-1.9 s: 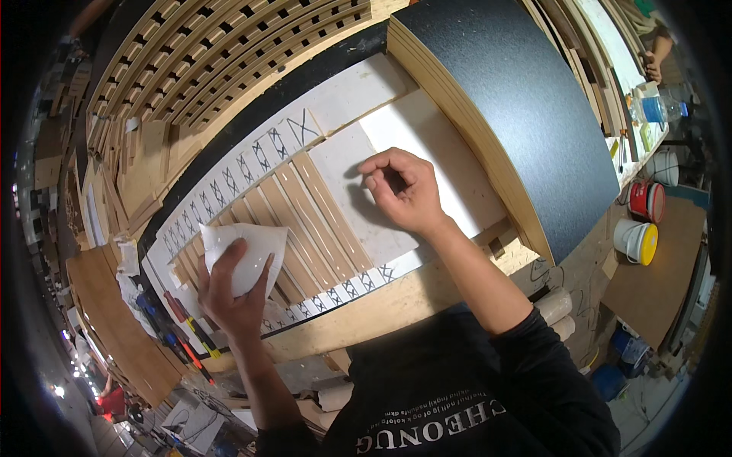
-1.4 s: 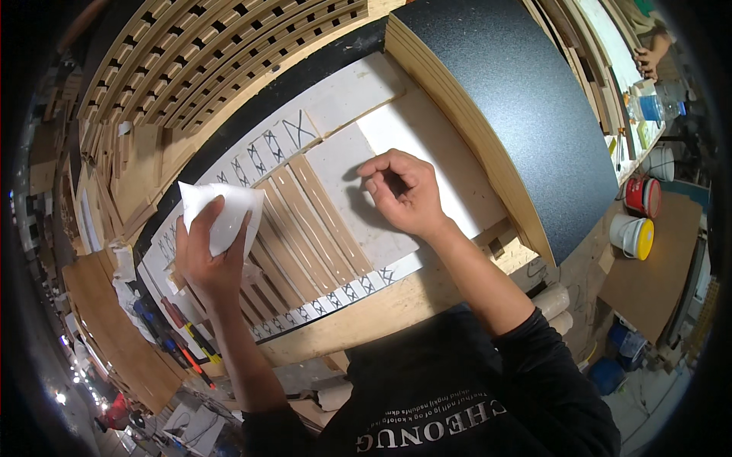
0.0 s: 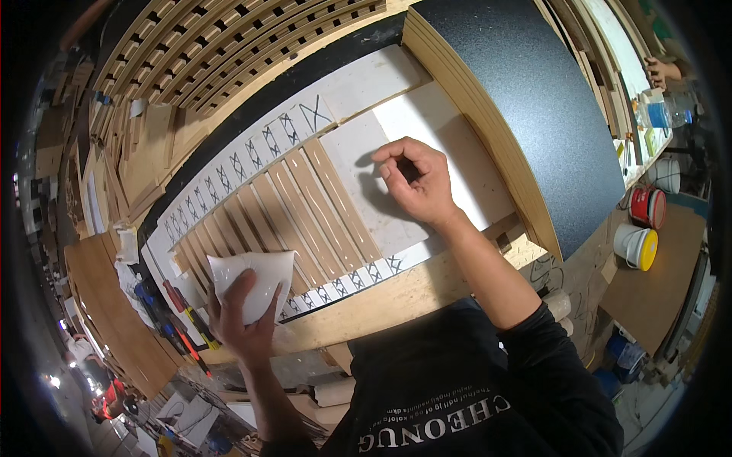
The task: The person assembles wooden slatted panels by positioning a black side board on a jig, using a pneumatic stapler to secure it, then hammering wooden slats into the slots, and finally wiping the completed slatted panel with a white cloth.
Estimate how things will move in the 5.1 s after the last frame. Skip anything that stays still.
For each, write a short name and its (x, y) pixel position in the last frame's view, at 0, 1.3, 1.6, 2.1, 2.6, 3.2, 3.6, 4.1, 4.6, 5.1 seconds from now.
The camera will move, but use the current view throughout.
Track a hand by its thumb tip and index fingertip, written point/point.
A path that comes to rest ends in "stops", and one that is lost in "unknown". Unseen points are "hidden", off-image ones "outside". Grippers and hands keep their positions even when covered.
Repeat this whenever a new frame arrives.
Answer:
white glue bag: (252, 282) (251, 319) (260, 321) (248, 305) (226, 267) (203, 231) (243, 328) (248, 326) (220, 293) (196, 246)
left hand: (272, 291)/(248, 277) (268, 325)/(244, 316) (279, 326)/(257, 315) (268, 310)/(243, 300) (244, 273)/(222, 261) (220, 236)/(195, 224) (260, 333)/(233, 327) (266, 329)/(241, 324) (238, 294)/(215, 286) (215, 245)/(193, 232)

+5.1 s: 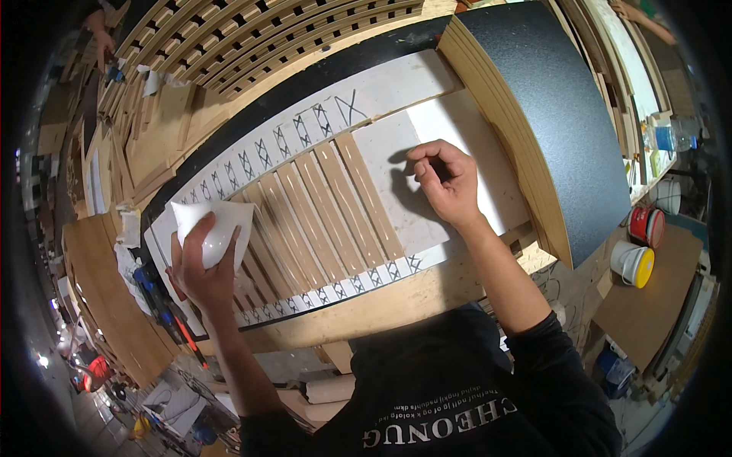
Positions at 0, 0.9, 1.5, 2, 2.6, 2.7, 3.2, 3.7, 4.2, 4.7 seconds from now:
white glue bag: (214, 231) (250, 324) (242, 313) (222, 279) (202, 226) (195, 233) (238, 332) (237, 324) (218, 295) (196, 242)
left hand: (233, 231)/(212, 216) (267, 328)/(243, 320) (261, 316)/(237, 308) (237, 281)/(216, 270) (220, 224)/(198, 211) (214, 232)/(190, 222) (256, 332)/(231, 327) (255, 326)/(231, 318) (234, 297)/(211, 287) (211, 243)/(191, 233)

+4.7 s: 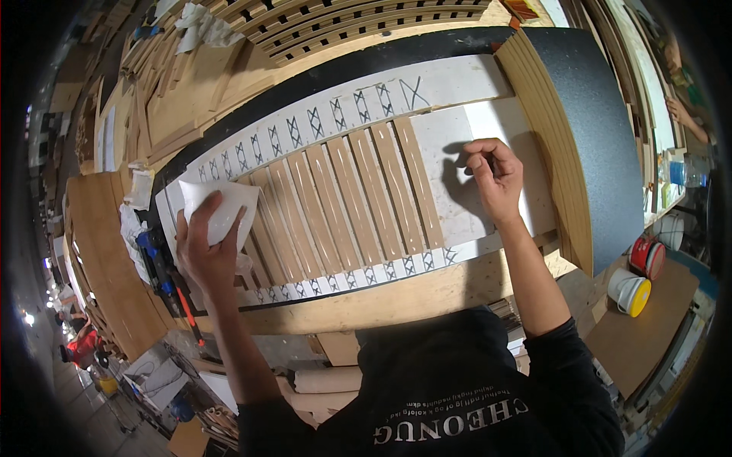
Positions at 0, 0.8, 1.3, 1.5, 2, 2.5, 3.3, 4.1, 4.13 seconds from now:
white glue bag: (220, 209) (238, 316) (237, 308) (231, 300) (216, 255) (203, 206) (232, 318) (209, 273) (206, 269)
left hand: (235, 213)/(217, 198) (255, 317)/(230, 310) (254, 310)/(230, 300) (248, 303)/(225, 292) (230, 257)/(209, 245) (217, 210)/(197, 197) (250, 318)/(226, 311) (224, 275)/(203, 263) (223, 271)/(201, 259)

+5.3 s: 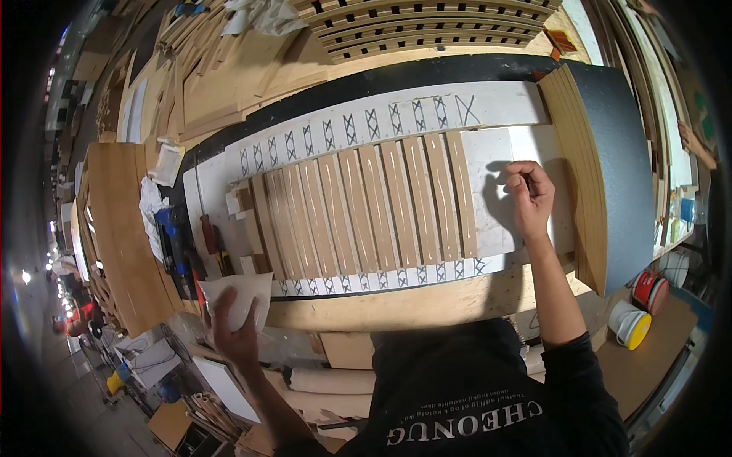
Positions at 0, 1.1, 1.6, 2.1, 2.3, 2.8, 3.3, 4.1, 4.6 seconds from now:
white glue bag: (237, 302) (227, 259) (218, 211) (206, 208) (207, 210) (208, 209) (210, 213) (215, 243) (228, 283)
left hand: (251, 303)/(230, 292) (242, 260)/(223, 247) (231, 209)/(214, 197) (217, 206)/(198, 196) (217, 206)/(198, 196) (218, 205)/(201, 196) (220, 209)/(204, 200) (226, 242)/(210, 232) (241, 281)/(223, 272)

